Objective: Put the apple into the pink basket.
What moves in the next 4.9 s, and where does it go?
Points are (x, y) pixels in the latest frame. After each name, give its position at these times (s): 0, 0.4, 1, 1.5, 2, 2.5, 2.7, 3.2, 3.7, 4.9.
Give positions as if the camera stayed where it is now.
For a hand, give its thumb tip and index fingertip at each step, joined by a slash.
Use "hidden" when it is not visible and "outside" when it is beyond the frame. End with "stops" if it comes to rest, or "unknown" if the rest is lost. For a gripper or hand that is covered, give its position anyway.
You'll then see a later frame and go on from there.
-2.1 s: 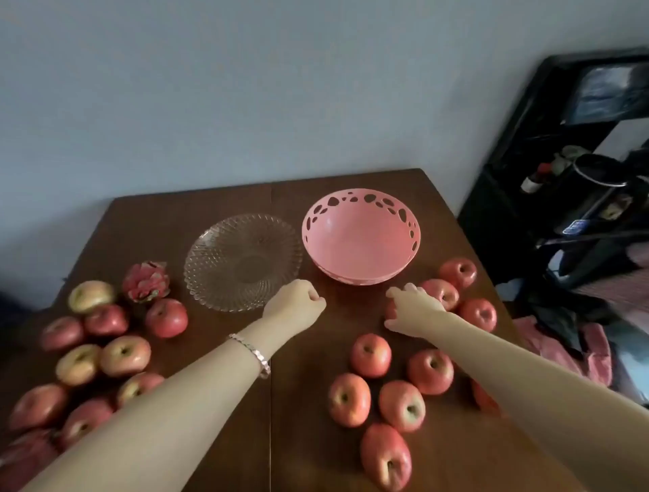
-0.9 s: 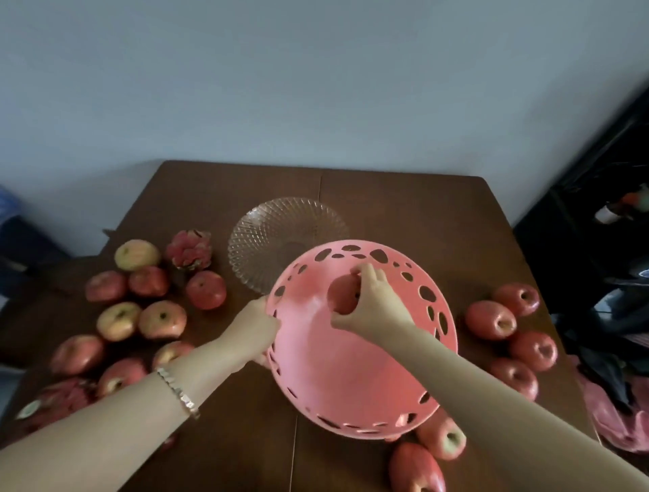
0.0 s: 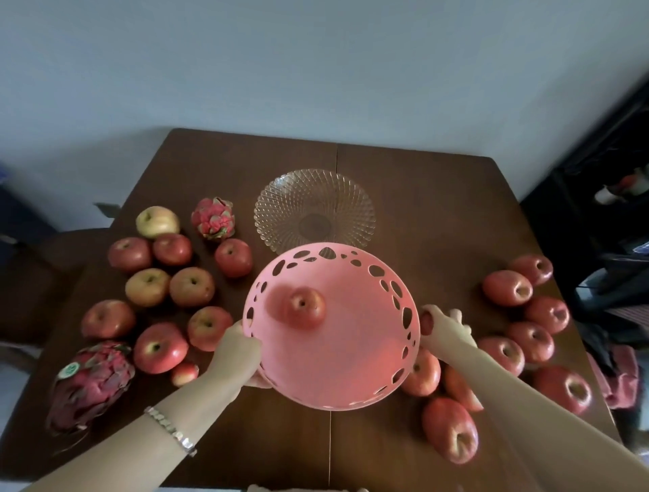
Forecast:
pink basket: (332, 327) (328, 332) (331, 331) (334, 330) (354, 327) (367, 329) (367, 329) (367, 329) (367, 329) (374, 330)
red apple: (430, 324) (392, 284) (351, 309) (365, 305) stops
red-orange apple: (421, 372) (421, 372) (421, 372) (419, 369) (353, 345) (359, 356) (362, 359) (362, 356) (365, 354) (393, 369)
pale red apple: (463, 389) (463, 389) (463, 389) (463, 389) (463, 389) (463, 389) (463, 389) (462, 382) (426, 322) (443, 372)
large red apple: (450, 429) (450, 429) (450, 429) (450, 429) (450, 429) (450, 429) (450, 429) (450, 429) (450, 429) (462, 418)
left hand: (260, 339)/(274, 331) (262, 351)/(273, 336) (264, 357)/(272, 332) (268, 356)/(272, 334) (297, 358)/(298, 333) (348, 349)/(350, 312) (377, 370)/(377, 332) (366, 368)/(375, 335) (367, 369)/(376, 335) (306, 352)/(288, 306)
right hand: (410, 334)/(420, 308) (372, 308)/(385, 259) (352, 311)/(360, 271) (412, 393)/(408, 337) (338, 375)/(359, 323) (375, 357)/(374, 330) (472, 342)/(457, 312) (447, 390)/(445, 356) (410, 341)/(406, 294) (455, 434)/(438, 391)

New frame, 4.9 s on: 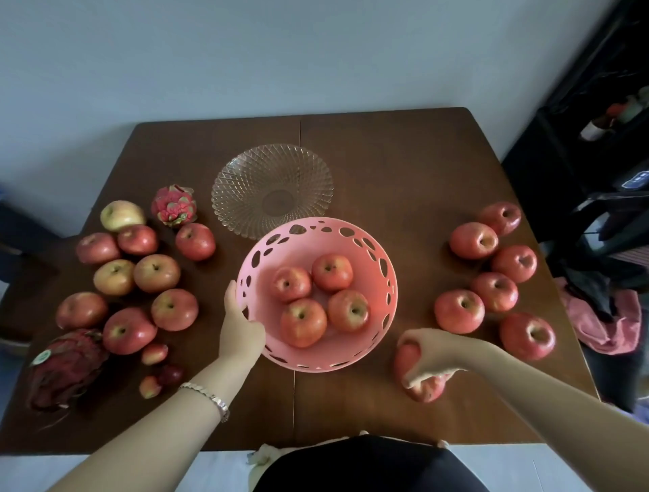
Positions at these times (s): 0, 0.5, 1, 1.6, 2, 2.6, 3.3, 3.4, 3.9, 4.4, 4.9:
pink basket: (317, 294) (343, 305) (356, 306) stops
large red apple: (420, 371) (355, 300) (288, 301) (303, 305) (302, 304) hidden hidden hidden hidden hidden hidden
red apple: (458, 310) (458, 310) (458, 310) (453, 314) (416, 240) (329, 249) (313, 255) stops
red-yellow apple: (494, 291) (494, 291) (494, 291) (494, 291) (494, 291) (494, 291) (495, 294) (494, 294) (399, 252) (355, 253) (349, 250)
left hand: (257, 322)/(239, 281) (299, 308)/(295, 280) (284, 297)/(286, 269) (322, 317)/(322, 275) (324, 317)/(306, 266) (345, 279)/(316, 226) (326, 289)/(320, 257) (327, 289)/(319, 256) (327, 285)/(320, 252) (330, 283)/(324, 251) (328, 279)/(323, 251)
right hand: (404, 386)/(395, 348) (337, 311)/(347, 275) (278, 319)/(290, 273) (453, 327)/(431, 286) (393, 254)/(410, 216) (319, 247)/(327, 230) (483, 305)/(469, 278) (484, 304)/(471, 276) (416, 240)/(383, 241) (336, 266)/(346, 230) (341, 267)/(346, 235)

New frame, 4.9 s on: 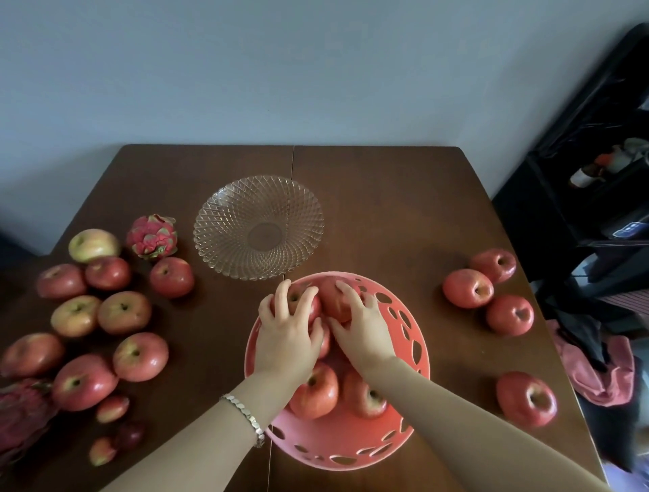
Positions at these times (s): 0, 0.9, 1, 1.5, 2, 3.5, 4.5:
red apple: (526, 399) (526, 399) (550, 412) (473, 330) (399, 318) (394, 322) (387, 320)
red apple: (467, 288) (467, 288) (467, 288) (467, 288) (467, 288) (402, 380) (405, 378)
left hand: (314, 329)/(311, 297) (355, 313)/(361, 275) (350, 311)/(360, 276) (343, 318)/(354, 289) (381, 333)/(378, 285) (381, 338)/(386, 290) (414, 362)/(384, 350)
right hand: (329, 317)/(336, 281) (488, 342)/(479, 315) (496, 387)/(502, 353) (413, 341)/(431, 285) (373, 338)/(383, 286) (404, 410)/(380, 346) (491, 334)/(496, 293)

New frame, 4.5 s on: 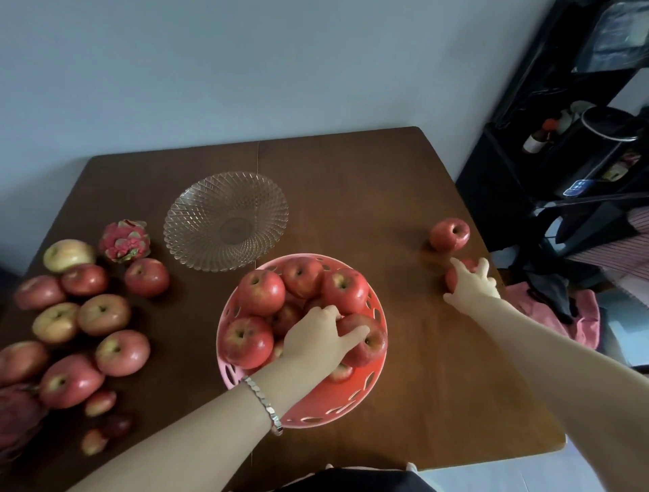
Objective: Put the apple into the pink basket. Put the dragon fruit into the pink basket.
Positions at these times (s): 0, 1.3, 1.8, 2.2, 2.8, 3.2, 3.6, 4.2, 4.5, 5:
red apple: (462, 276) (384, 227) (307, 301) (287, 378) (278, 385) (275, 384) (273, 384) (267, 385) stops
dark red apple: (449, 234) (442, 237) (408, 273) (368, 352) (322, 373) (321, 381) (316, 385) (317, 391) stops
left hand: (367, 323)/(343, 318) (388, 218)/(389, 219) (337, 300)/(320, 269) (301, 434)/(299, 362) (291, 429)/(292, 374) (294, 400)/(296, 349) (284, 404)/(290, 352) (184, 354)/(187, 336) (40, 415)/outside outside
right hand: (448, 296)/(452, 257) (420, 241)/(431, 232) (410, 251)/(376, 261) (384, 327)/(344, 325) (302, 397)/(316, 342) (306, 434)/(323, 372) (293, 414)/(302, 349) (204, 356)/(206, 338) (91, 388)/(97, 372) (37, 395)/(48, 375)

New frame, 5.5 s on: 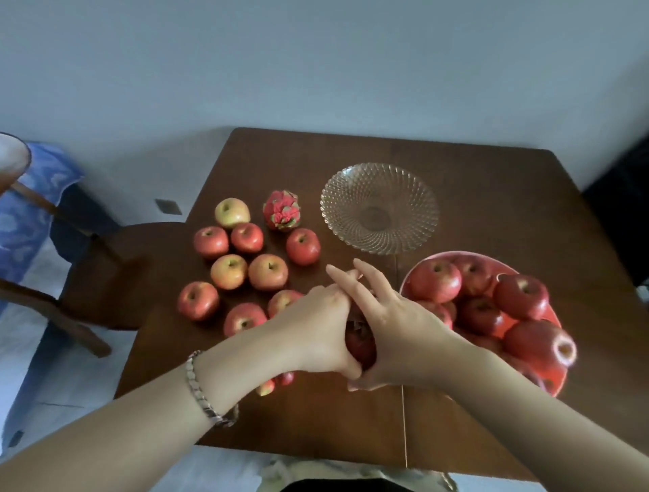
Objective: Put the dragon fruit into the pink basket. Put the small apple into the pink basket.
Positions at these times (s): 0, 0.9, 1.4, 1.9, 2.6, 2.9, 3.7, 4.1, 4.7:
large dragon fruit with sticker: (357, 338) (471, 306) (477, 300) (489, 317) stops
small red-yellow apple: (273, 350) (273, 350) (273, 350) (273, 350) (272, 350) (271, 349) (434, 296) (463, 299) (478, 317)
small yellow-red apple: (266, 387) hidden hidden (270, 382) (334, 355) (340, 353) (523, 275) (512, 285) (522, 308)
small dark red apple: (285, 378) hidden hidden (288, 379) (341, 356) (349, 353) hidden hidden (504, 284)
left hand: (362, 379)/(369, 262) (440, 330)/(432, 296) (399, 312)/(401, 297) (278, 368)/(276, 357) (271, 375)/(277, 357) (266, 376)/(274, 362) (470, 305)/(458, 283) (516, 300)/(513, 307) (538, 331)/(536, 307)
right hand: (350, 390)/(331, 265) (462, 322)/(483, 279) (462, 298)/(462, 268) (289, 386)/(283, 357) (323, 361)/(328, 355) (331, 358)/(337, 352) (518, 282)/(531, 263) (518, 274)/(508, 258) (539, 319)/(537, 290)

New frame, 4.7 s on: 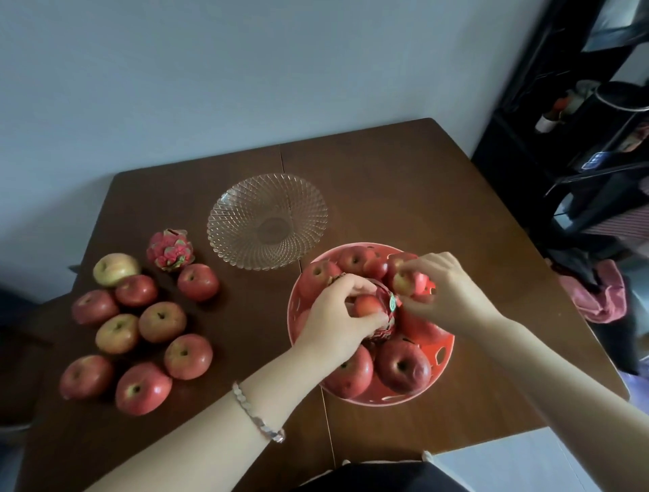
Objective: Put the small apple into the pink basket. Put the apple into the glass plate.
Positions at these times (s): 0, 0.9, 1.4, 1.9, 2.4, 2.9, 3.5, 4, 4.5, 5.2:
pink basket: (371, 325) (371, 325) (373, 327) (399, 245) (390, 195) stops
glass plate: (268, 221) (268, 221) (268, 221) (268, 221) (268, 221) (268, 221) (268, 221) (281, 274) (299, 343) (294, 336)
small red-yellow apple: (368, 305) (413, 182) stops
small yellow-red apple: (408, 283) (412, 162) stops
left hand: (387, 315)/(380, 290) (308, 288)/(276, 261) unknown
right hand: (402, 297)/(395, 268) (435, 275)/(430, 294) (416, 272)/(421, 288) (442, 196)/(441, 217) (423, 150)/(424, 176) (417, 137)/(419, 135) (390, 222)/(389, 221) (371, 283)/(366, 280) (315, 315)/(308, 310) (174, 387)/(181, 335)

